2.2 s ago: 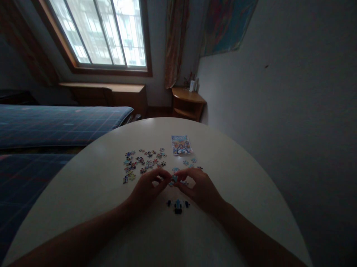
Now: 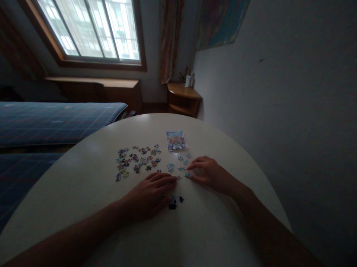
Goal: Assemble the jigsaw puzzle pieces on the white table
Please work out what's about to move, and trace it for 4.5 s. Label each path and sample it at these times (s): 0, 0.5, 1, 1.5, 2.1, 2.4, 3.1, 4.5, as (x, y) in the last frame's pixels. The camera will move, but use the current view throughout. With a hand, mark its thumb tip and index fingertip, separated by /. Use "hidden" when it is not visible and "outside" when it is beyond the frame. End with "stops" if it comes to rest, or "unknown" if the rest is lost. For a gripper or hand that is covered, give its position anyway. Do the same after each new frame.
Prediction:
light blue puzzle piece: (187, 175) (187, 176) (184, 177) (186, 173) (189, 165) (187, 164) hidden hidden
left hand: (170, 197)/(180, 186) (170, 197)/(180, 187) (170, 197)/(179, 189) (170, 197)/(179, 189) (170, 196)/(179, 188) (174, 201)/(184, 180) (177, 202)/(185, 178) (162, 169)/(164, 167)
right hand: (190, 176)/(186, 171) (191, 176)/(185, 173) (186, 179)/(183, 174) (187, 174)/(188, 173) (191, 165)/(187, 163) (191, 165)/(186, 164) (188, 165)/(181, 163) (172, 179)/(168, 172)

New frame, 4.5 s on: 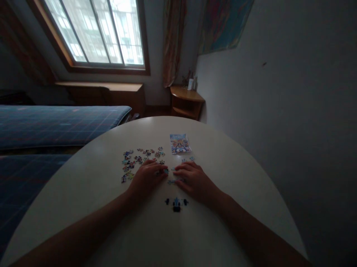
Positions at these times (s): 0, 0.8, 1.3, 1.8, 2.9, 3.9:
blue patterned puzzle piece: (166, 171) (166, 172) (166, 174) (166, 174) (171, 176) hidden

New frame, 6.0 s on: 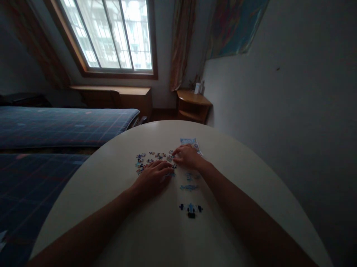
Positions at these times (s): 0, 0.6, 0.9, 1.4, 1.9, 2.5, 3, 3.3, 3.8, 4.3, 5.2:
blue multicolored puzzle piece: (174, 157) (175, 157) (175, 156) (186, 180) (188, 181) (188, 184) (190, 185) (191, 187) stops
left hand: (169, 176)/(175, 173) (168, 176)/(175, 174) (169, 174)/(174, 171) (184, 183)/(185, 178) (187, 186)/(187, 182) (188, 189)/(185, 185) (186, 185)/(185, 184) (186, 190)/(185, 191) (188, 192)/(189, 186) (190, 190)/(185, 184) (188, 191)/(189, 189)
right hand: (173, 159)/(173, 155) (174, 161)/(173, 156) (175, 157)/(174, 156) (187, 180)/(187, 179) (192, 183)/(189, 180) (190, 190)/(185, 180) (195, 186)/(187, 184) (195, 185)/(193, 180) (191, 183)/(191, 174) (191, 183)/(189, 177) (191, 184)/(192, 174)

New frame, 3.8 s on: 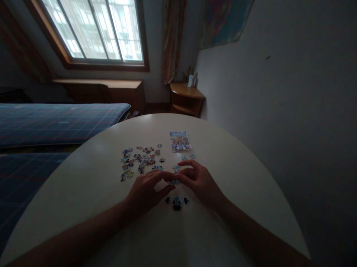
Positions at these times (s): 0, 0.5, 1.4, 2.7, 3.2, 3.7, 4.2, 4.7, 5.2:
blue multicolored puzzle piece: (175, 181) (173, 180) (175, 181) (187, 179) stops
left hand: (173, 184)/(174, 179) (174, 182)/(170, 177) (173, 184)/(174, 181) (172, 188)/(178, 190) (172, 189)/(179, 188) stops
right hand: (176, 175)/(177, 166) (175, 175)/(175, 169) (175, 176)/(178, 166) (192, 180)/(187, 179) (190, 182)/(185, 180) (189, 186)/(184, 181) (188, 186)/(185, 182) (187, 188)/(183, 180) (189, 185)/(186, 180)

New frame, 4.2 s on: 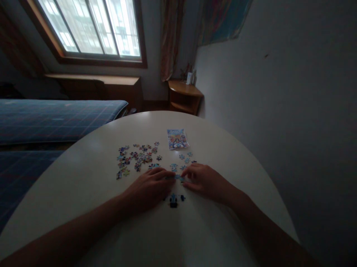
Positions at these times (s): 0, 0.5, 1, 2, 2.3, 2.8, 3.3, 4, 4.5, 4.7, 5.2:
blue multicolored puzzle piece: (182, 179) (182, 180) (184, 178) (188, 176) (188, 176) (181, 172) (170, 175) (171, 178) (200, 157) stops
left hand: (168, 187)/(176, 184) (168, 188)/(177, 184) (168, 188)/(177, 184) (167, 188)/(176, 184) (167, 187)/(176, 184) (169, 182)/(176, 175) (164, 171)/(167, 172) (166, 178)/(168, 181) (153, 166)/(155, 164) (142, 160)/(142, 157) (147, 169)/(153, 163)
right hand: (185, 184)/(182, 179) (184, 185)/(181, 178) (186, 182)/(184, 177) (191, 174)/(188, 175) (191, 175)/(188, 175) (183, 172)/(186, 170) (171, 179)/(171, 182) (171, 182)/(173, 182) (201, 155)/(202, 157) (204, 155)/(205, 157) (204, 156)/(204, 156)

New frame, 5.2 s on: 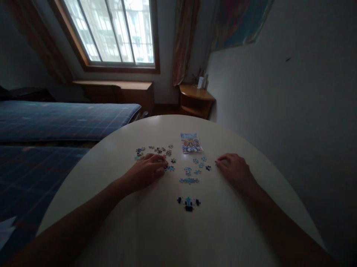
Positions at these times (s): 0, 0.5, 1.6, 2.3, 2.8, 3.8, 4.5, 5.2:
dark multicolored puzzle piece: hidden hidden hidden hidden (149, 167) (150, 166) (150, 167) (160, 164)
left hand: (162, 170)/(168, 166) (160, 162)/(162, 163) (151, 183)/(152, 182) (141, 169)/(140, 166) (148, 171)/(154, 169) (150, 171)/(150, 166) (149, 172)/(151, 167) (160, 167)/(160, 167)

